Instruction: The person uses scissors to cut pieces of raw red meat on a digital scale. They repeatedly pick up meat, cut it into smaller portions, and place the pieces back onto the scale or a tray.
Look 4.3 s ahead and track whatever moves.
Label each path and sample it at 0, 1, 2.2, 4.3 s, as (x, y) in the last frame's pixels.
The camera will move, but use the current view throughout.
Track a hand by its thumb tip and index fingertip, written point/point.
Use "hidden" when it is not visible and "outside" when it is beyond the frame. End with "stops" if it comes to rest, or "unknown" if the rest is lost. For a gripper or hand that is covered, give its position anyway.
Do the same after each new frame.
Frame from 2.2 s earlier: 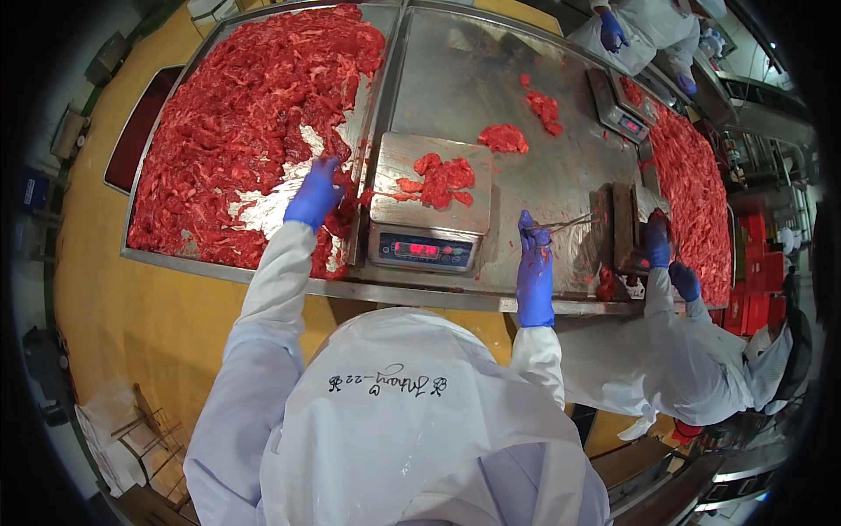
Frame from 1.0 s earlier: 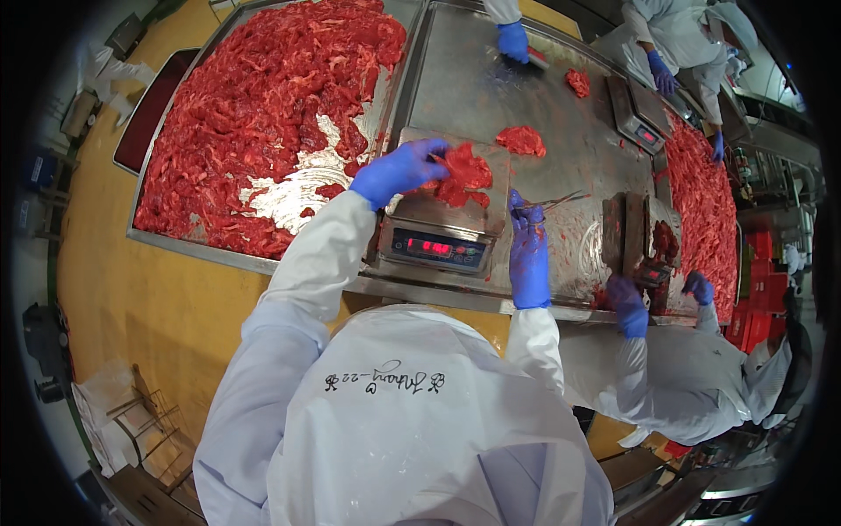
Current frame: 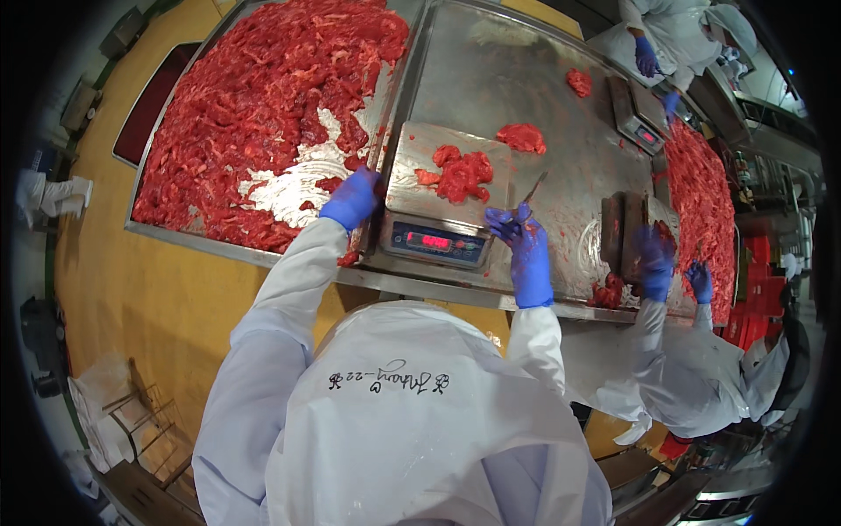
metal scissors: (528, 199) (441, 216) (520, 200) (555, 227)
left hand: (373, 195)/(376, 178) (400, 179)/(399, 172) (371, 218)/(367, 210) (288, 197)/(268, 180)
right hand: (528, 216)/(502, 220) (447, 224)/(435, 251) (531, 220)/(493, 224) (563, 243)/(534, 251)

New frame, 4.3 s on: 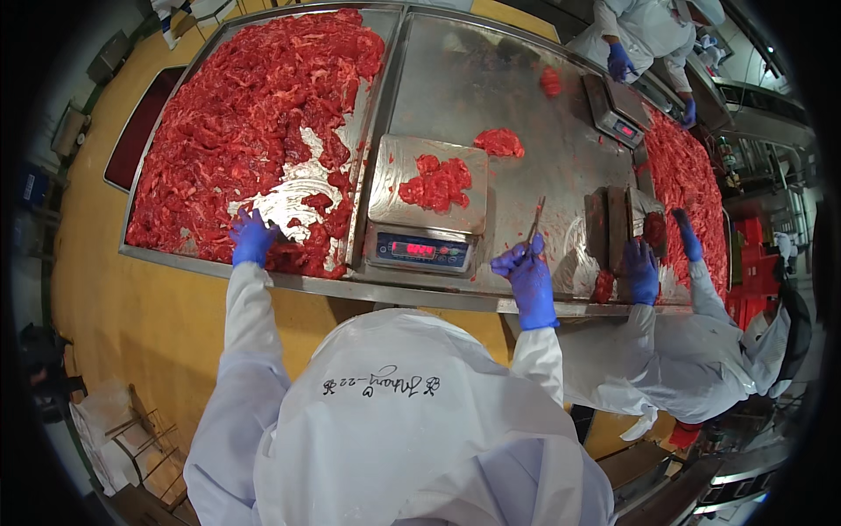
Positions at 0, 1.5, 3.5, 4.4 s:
metal scissors: (535, 225) (536, 236) (556, 231) (548, 218)
portion of raw red meat: (438, 183) (471, 215) (474, 114) (474, 114)
portion of raw red meat: hidden hidden (358, 159) (426, 181)
left hand: (274, 217)/(254, 201) (458, 240)/(467, 193) (357, 173)/(368, 157) (334, 199)/(341, 194)
right hand: (544, 240)/(516, 251) (545, 235)/(525, 219) (537, 235)/(526, 218) (533, 228)/(515, 208)

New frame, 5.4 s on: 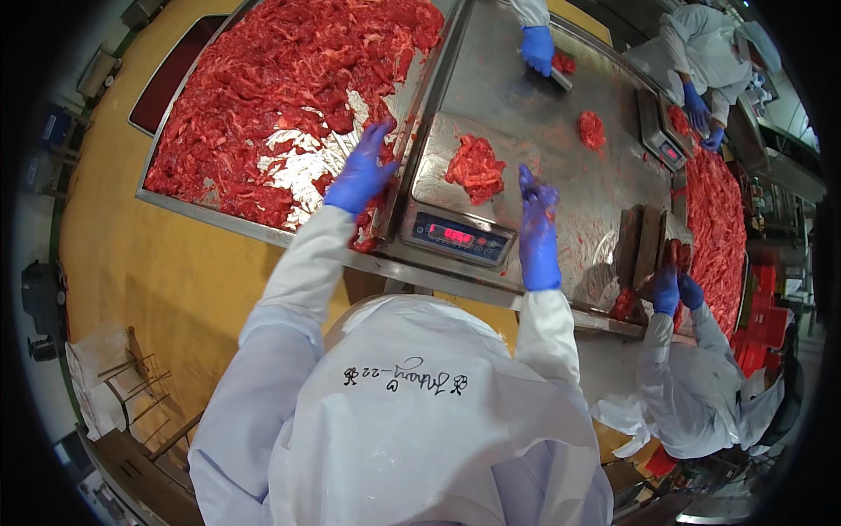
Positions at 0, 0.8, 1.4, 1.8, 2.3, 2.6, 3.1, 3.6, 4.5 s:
metal scissors: (540, 195) (582, 239) (548, 132) (575, 229) (615, 113) (504, 135) (508, 168) (536, 160) (591, 213)
portion of raw red meat: (476, 168) (476, 168) (488, 194) (505, 201) (528, 106) stops
portion of raw red meat: hidden hidden hidden hidden hidden hidden (339, 43) (362, 164) (461, 116)
left hand: (401, 173)/(396, 142) (354, 204)/(355, 193) (499, 180)/(496, 159) (492, 228)/(504, 182) (378, 156)/(359, 115) (330, 155)/(313, 127) (347, 57)/(340, 42) (363, 183)/(356, 161) (444, 129)/(453, 110)
right hand: (536, 189)/(521, 170) (577, 252)/(556, 227) (521, 150)/(512, 141) (574, 230)/(560, 208) (589, 104)/(583, 92) (491, 153)/(479, 132) (491, 169)/(490, 155) (507, 166)/(493, 150) (570, 217)/(552, 192)

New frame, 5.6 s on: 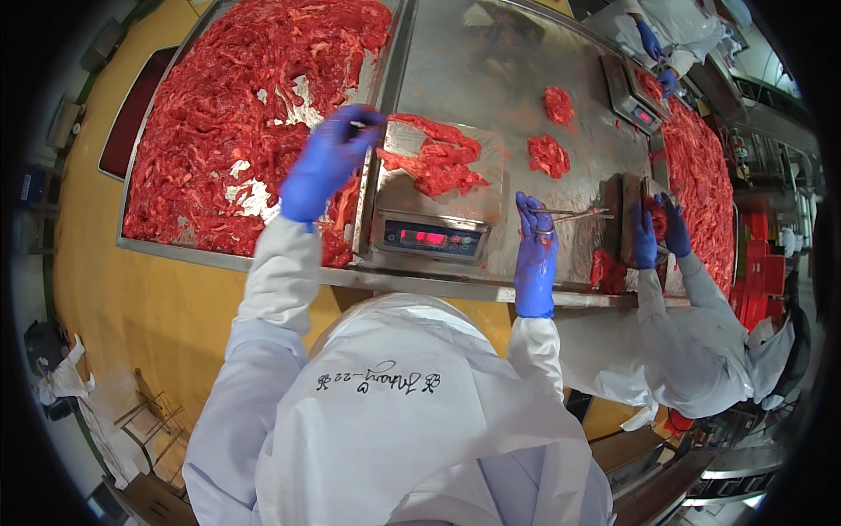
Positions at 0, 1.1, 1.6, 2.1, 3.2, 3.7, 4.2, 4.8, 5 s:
metal scissors: (566, 216) (425, 178) (557, 217) (434, 200) (551, 213) (533, 197) (545, 186) (558, 174) (562, 210)
portion of raw red meat: (440, 160) (440, 160) (440, 160) (440, 160) (440, 160) (440, 160) (555, 145) (479, 96) (479, 96)
portion of raw red meat: hidden hidden hidden hidden hidden hidden hidden (345, 163) (329, 195)
left hand: (380, 143)/(379, 121) (385, 163)/(394, 145) (271, 196)/(247, 184) (385, 173)/(380, 169) (283, 182)/(260, 159) (398, 195)/(382, 132) (447, 189)/(455, 143) (343, 166)/(347, 145) (342, 210)/(346, 195)
right hand: (546, 223)/(529, 198) (428, 172)/(417, 199) (555, 218)/(530, 229) (441, 211)/(427, 243) (548, 217)/(526, 219) (533, 194)/(513, 180) (579, 147)/(562, 126) (549, 189)/(531, 166) (552, 222)/(531, 198)

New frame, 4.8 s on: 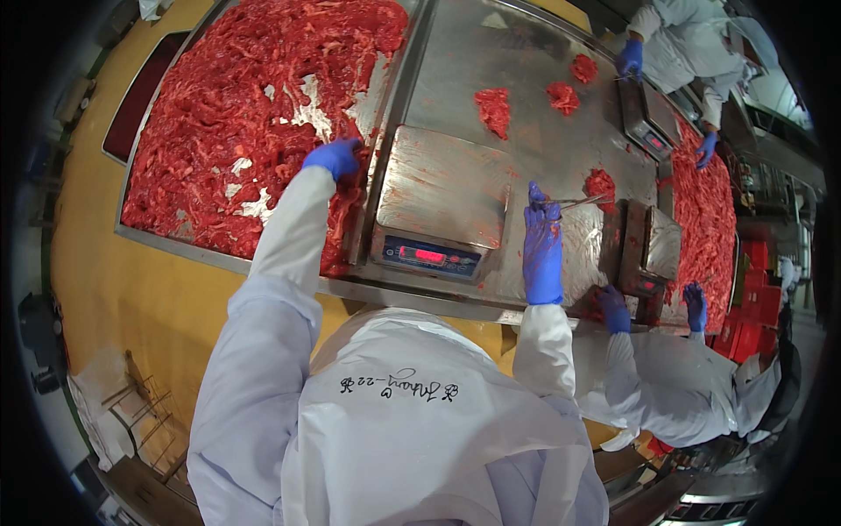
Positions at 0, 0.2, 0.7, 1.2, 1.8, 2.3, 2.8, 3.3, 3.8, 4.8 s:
metal scissors: (566, 204) (566, 241) (571, 218) (580, 259) (528, 159) (455, 212) (435, 220) (446, 185) (550, 203) (583, 149)
portion of raw red meat: (352, 166) (333, 197) (461, 152) (456, 179) (464, 181) (505, 93) stops
left hand: (349, 170)/(356, 148) (344, 215)/(349, 199) (461, 180)/(477, 162) (341, 209)/(335, 177) (441, 199)/(440, 168) (421, 170)/(421, 165) (413, 181)/(413, 177) (389, 175)/(387, 170) (372, 176)/(355, 149) (357, 177)/(346, 149)
right hand: (556, 219)/(540, 192) (555, 252)/(536, 225) (563, 227)/(538, 202) (568, 265)/(549, 243) (527, 181)/(502, 182) (466, 222)/(446, 246) (427, 226)/(425, 251) (456, 201)/(440, 223) (549, 195)/(522, 189) (596, 157)/(565, 132)

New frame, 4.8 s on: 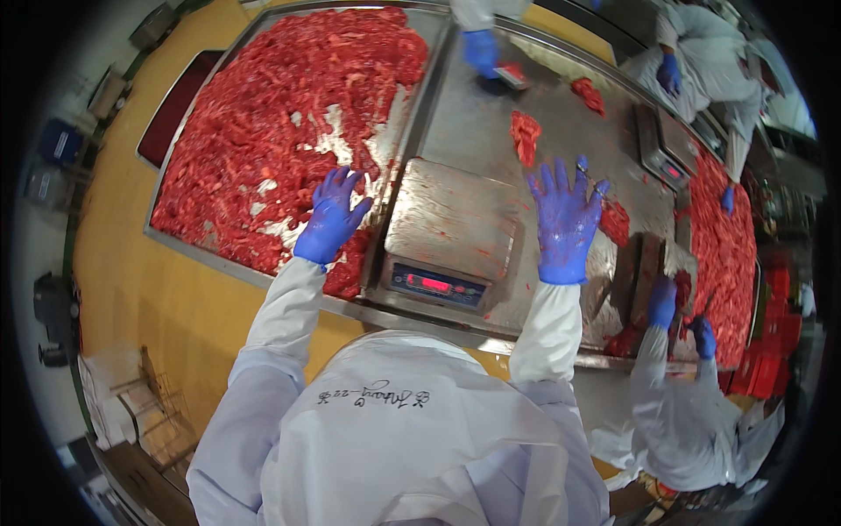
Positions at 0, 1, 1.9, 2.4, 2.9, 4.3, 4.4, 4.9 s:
metal scissors: (589, 180) (545, 232) (417, 234) (520, 245) (528, 258) (432, 204) (436, 201) (559, 272)
portion of raw red meat: hidden (416, 186) (445, 228) stops
left hand: (372, 206)/(363, 179) (432, 186)/(444, 160) (394, 212)/(395, 198) (316, 198)/(301, 179) (377, 208)/(368, 178) (391, 178)/(402, 150) (424, 162)/(432, 141) (323, 227)/(311, 197)
right hand: (601, 188)/(572, 164) (516, 257)/(509, 225) (410, 242)/(407, 266) (528, 239)/(497, 256) (536, 238)/(513, 243) (433, 209)/(428, 237) (436, 206)/(430, 229) (560, 285)/(532, 292)

